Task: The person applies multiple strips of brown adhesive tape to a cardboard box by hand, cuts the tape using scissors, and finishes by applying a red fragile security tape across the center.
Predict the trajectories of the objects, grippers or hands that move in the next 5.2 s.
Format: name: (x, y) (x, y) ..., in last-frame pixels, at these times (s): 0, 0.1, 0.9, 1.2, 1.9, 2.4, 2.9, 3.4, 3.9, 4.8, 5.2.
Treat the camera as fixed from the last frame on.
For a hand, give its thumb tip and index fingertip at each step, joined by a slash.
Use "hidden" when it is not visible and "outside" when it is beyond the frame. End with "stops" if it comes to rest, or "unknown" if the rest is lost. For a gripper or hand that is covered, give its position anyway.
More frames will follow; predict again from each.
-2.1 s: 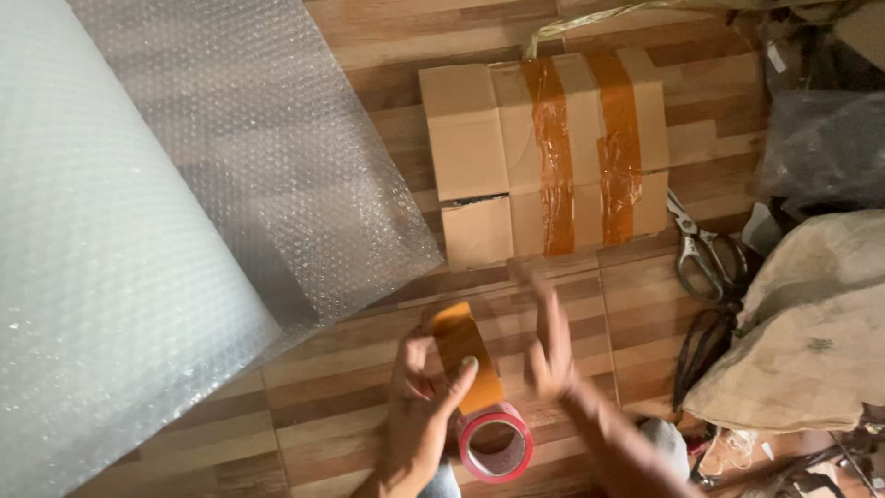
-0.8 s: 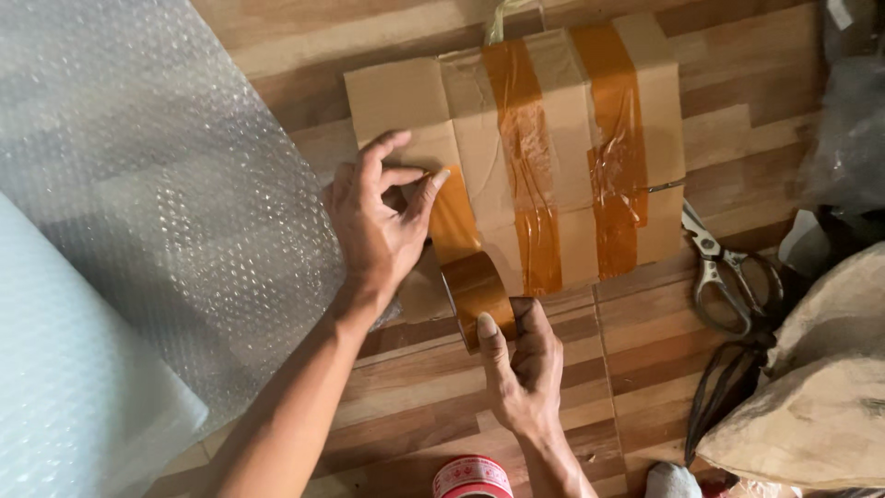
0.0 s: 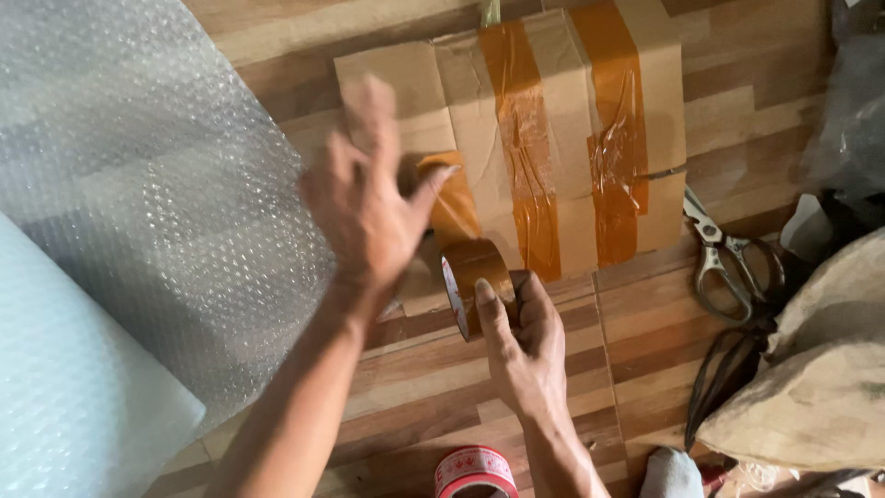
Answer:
brown tape roll: (478, 288) (480, 291) (487, 335) (487, 335) (478, 322) (488, 343) (488, 339) (519, 344) (542, 343) (666, 472) (684, 483)
flat taped cardboard box: (514, 149) (514, 149) (514, 149) (514, 149) (514, 149) (514, 149) (514, 149) (544, 156) (560, 159) (823, 447) (844, 411)
left hand: (452, 170)/(377, 97) (422, 145)/(388, 78) (418, 246)/(478, 214) (447, 268)/(490, 222) (439, 296)/(476, 256) (488, 245)/(476, 166) (440, 296)/(372, 250) (471, 273)/(429, 254) (497, 277)/(453, 251) outside/(581, 451) (622, 488)/(612, 458)
right hand: (485, 292)/(483, 282) (486, 292)/(482, 284) (493, 330)/(493, 343) (485, 318)/(485, 338) (464, 270)/(466, 303) (490, 315)/(478, 304) (491, 314)/(476, 308) (532, 325)/(515, 308) (575, 325)/(556, 310) outside/(666, 486) outside/(693, 470)

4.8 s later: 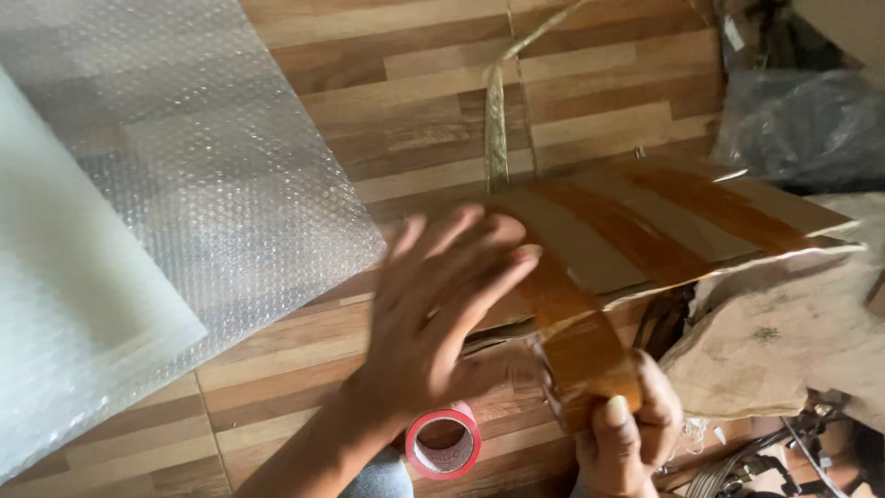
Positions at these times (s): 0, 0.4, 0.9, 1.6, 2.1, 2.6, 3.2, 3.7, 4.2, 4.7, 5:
brown tape roll: (588, 368) (596, 361) (565, 330) (505, 286) (509, 334) (486, 311) (504, 300) (581, 313) (605, 350) (549, 278) (495, 190)
flat taped cardboard box: (636, 242) (653, 235) (642, 205) (500, 141) (500, 158) (489, 141) (489, 141) (548, 156) (625, 185) (613, 149) (552, 95)
left hand: (550, 377)/(513, 273) (542, 318)/(535, 293) (525, 234)/(518, 230) (362, 70)/(375, 115) (359, 77)/(367, 120) (397, 86)/(372, 59) (467, 269)/(487, 237) (494, 262)/(508, 230) (501, 252)/(528, 210) (467, 190)/(478, 164) (398, 108)/(407, 120)
right hand: (616, 406)/(589, 383) (642, 387)/(604, 357) (589, 340)/(581, 323) (523, 290)/(524, 304) (526, 332)/(523, 345) (495, 283)/(505, 307) (535, 274)/(520, 268) (643, 318)/(618, 269) (665, 360)/(650, 365) (599, 295)/(609, 254) (542, 178)/(520, 212)

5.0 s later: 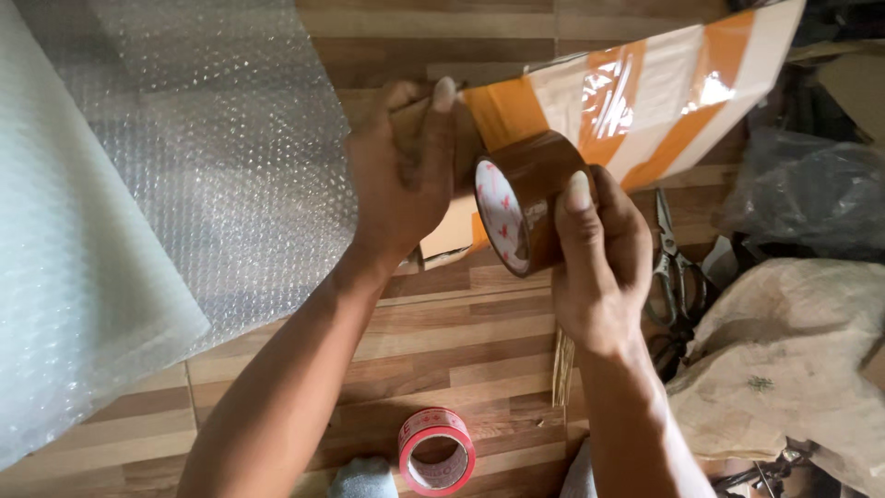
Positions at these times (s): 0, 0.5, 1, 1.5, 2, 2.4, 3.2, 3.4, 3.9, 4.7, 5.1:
brown tape roll: (532, 203) (480, 296) (477, 294) (484, 317) (489, 315) (485, 319) (503, 306) (503, 306) (460, 278) (460, 280) (454, 290)
flat taped cardboard box: (602, 118) (500, 159) (488, 155) stops
metal scissors: (673, 266) (673, 266) (673, 266) (673, 266) (673, 266) (673, 266) (658, 217) (512, 217) (442, 169) (530, 219) (530, 212)
left hand: (447, 107)/(450, 120) (368, 96)/(373, 99) (451, 256)/(469, 174) (426, 273)/(468, 218) (467, 289)/(483, 239) (489, 311)/(454, 288) (510, 304)/(484, 284) (507, 300)/(485, 282) (468, 272)/(456, 254) (467, 268)/(455, 239) (462, 298)/(461, 261)
right hand: (584, 198)/(553, 229) (497, 281)/(491, 303) (491, 265)/(490, 290) (499, 303)/(490, 299) (497, 282)/(496, 306) (659, 274)/(678, 246) (609, 270)/(619, 238) (517, 254)/(531, 191) (451, 195)/(476, 137) (548, 251)/(549, 240) (550, 260)/(541, 237)

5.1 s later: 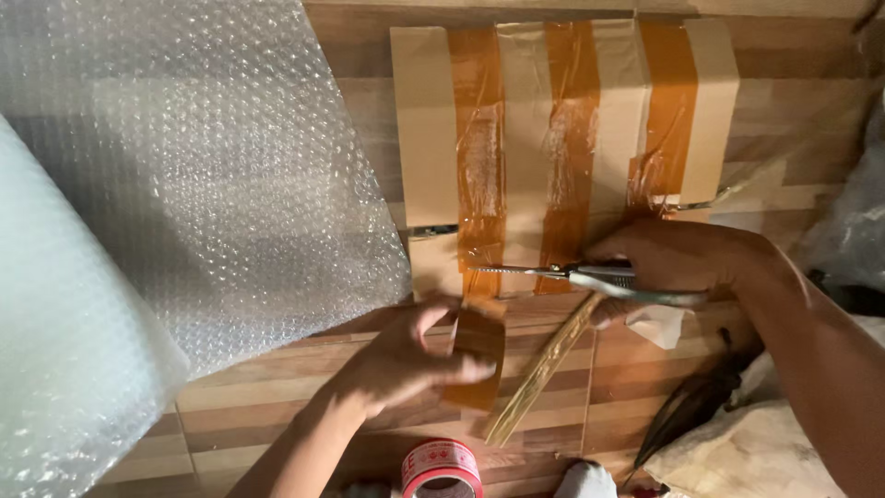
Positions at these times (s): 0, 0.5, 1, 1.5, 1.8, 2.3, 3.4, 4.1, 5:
brown tape roll: (474, 357) (321, 481) outside outside outside outside outside outside (531, 457)
flat taped cardboard box: (560, 156) (560, 156) (560, 156) (534, 176) (493, 179) (521, 208) (602, 135) (587, 174) (637, 186)
metal scissors: (578, 275) (558, 414) (581, 435) (581, 435) (581, 435) (581, 435) (605, 467) stops
left hand: (483, 376)/(485, 315) outside/(301, 445) (326, 495)/(281, 453) outside/(320, 472) outside/(314, 493) outside/(323, 494) outside/(401, 476) outside/(387, 456) (514, 421)/(516, 411)
right hand: (594, 333)/(584, 293) (579, 411)/(583, 379) (694, 246)/(741, 223) (689, 207)/(691, 216) (620, 231)/(629, 223) (685, 261)/(640, 248) (631, 409)/(633, 379) (595, 292)/(579, 294) outside/(550, 478)

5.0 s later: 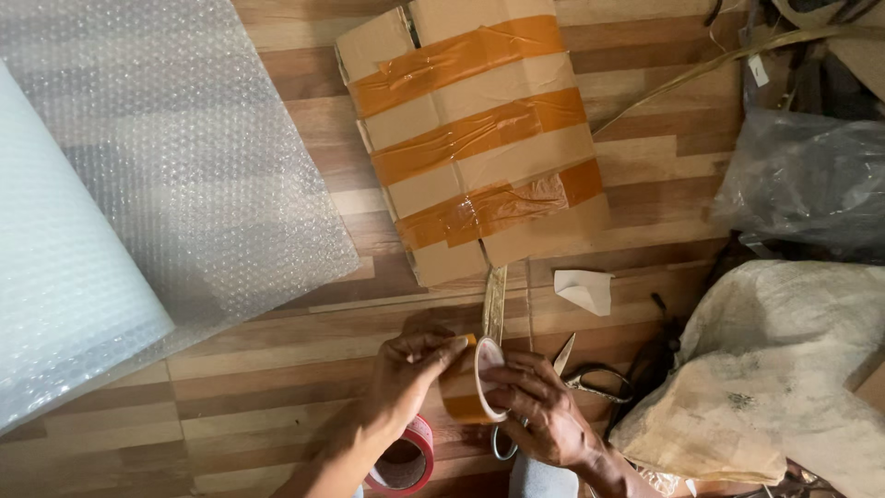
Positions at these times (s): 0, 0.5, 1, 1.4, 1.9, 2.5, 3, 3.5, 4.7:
brown tape roll: (473, 380) (490, 314) (494, 296) (489, 291) (484, 292) (492, 304) (652, 335) (585, 326) (561, 335)
flat taped cardboard box: (472, 136) (472, 136) (472, 136) (472, 136) (472, 136) (472, 136) (590, 153) (585, 179) (607, 178)
left hand: (454, 351)/(459, 345) (467, 250)/(463, 247) (470, 218)/(458, 204) (465, 216)/(455, 199) (461, 263)/(483, 214) (463, 260)/(488, 233) (551, 281)/(567, 215) (502, 268)/(521, 187) (485, 240)/(482, 182)
right hand: (491, 419)/(488, 394) (506, 348)/(495, 330) (499, 315)/(502, 319) (489, 301)/(502, 307) (491, 304)/(492, 303) (504, 320)/(496, 317) (756, 401)/(707, 347) (677, 313)/(611, 328) (616, 366)/(578, 320)

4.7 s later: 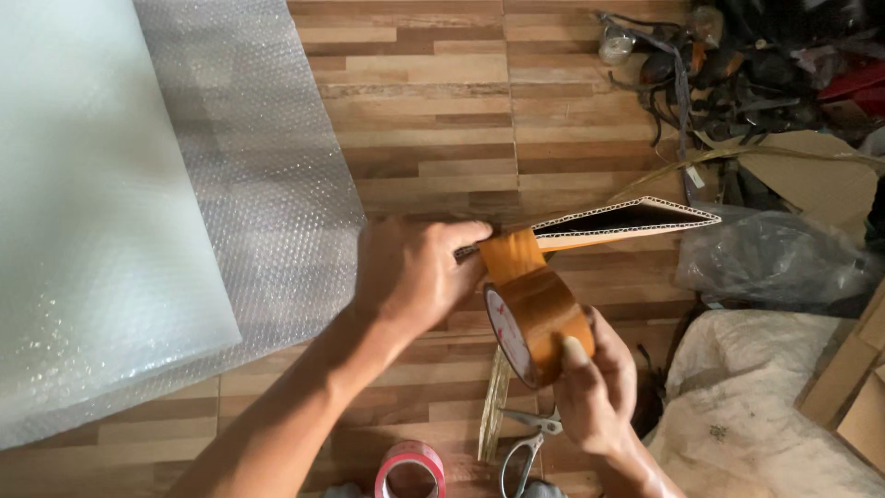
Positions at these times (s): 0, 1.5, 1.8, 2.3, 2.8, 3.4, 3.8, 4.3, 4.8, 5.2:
brown tape roll: (538, 325) (508, 286) (503, 280) (486, 222) (478, 297) (501, 366) (491, 359) (496, 345) (493, 348) (564, 280)
flat taped cardboard box: (567, 232) (552, 184) (557, 178) (522, 146) (449, 198) (451, 231) (451, 224) (451, 213) (451, 213) (583, 214)
left hand: (485, 255)/(483, 221) (528, 220)/(502, 169) (527, 187)/(488, 203) (552, 123)/(468, 142) (461, 104)/(414, 118) (425, 137)/(386, 161) unknown
right hand: (576, 344)/(550, 316) (524, 292)/(505, 264) (523, 296)/(510, 272) (500, 233)/(486, 228) (493, 310)/(487, 309) (510, 378)/(510, 361) (494, 365)/(496, 360) (495, 347)/(493, 336) (508, 347)/(507, 359) (614, 285)/(601, 259)

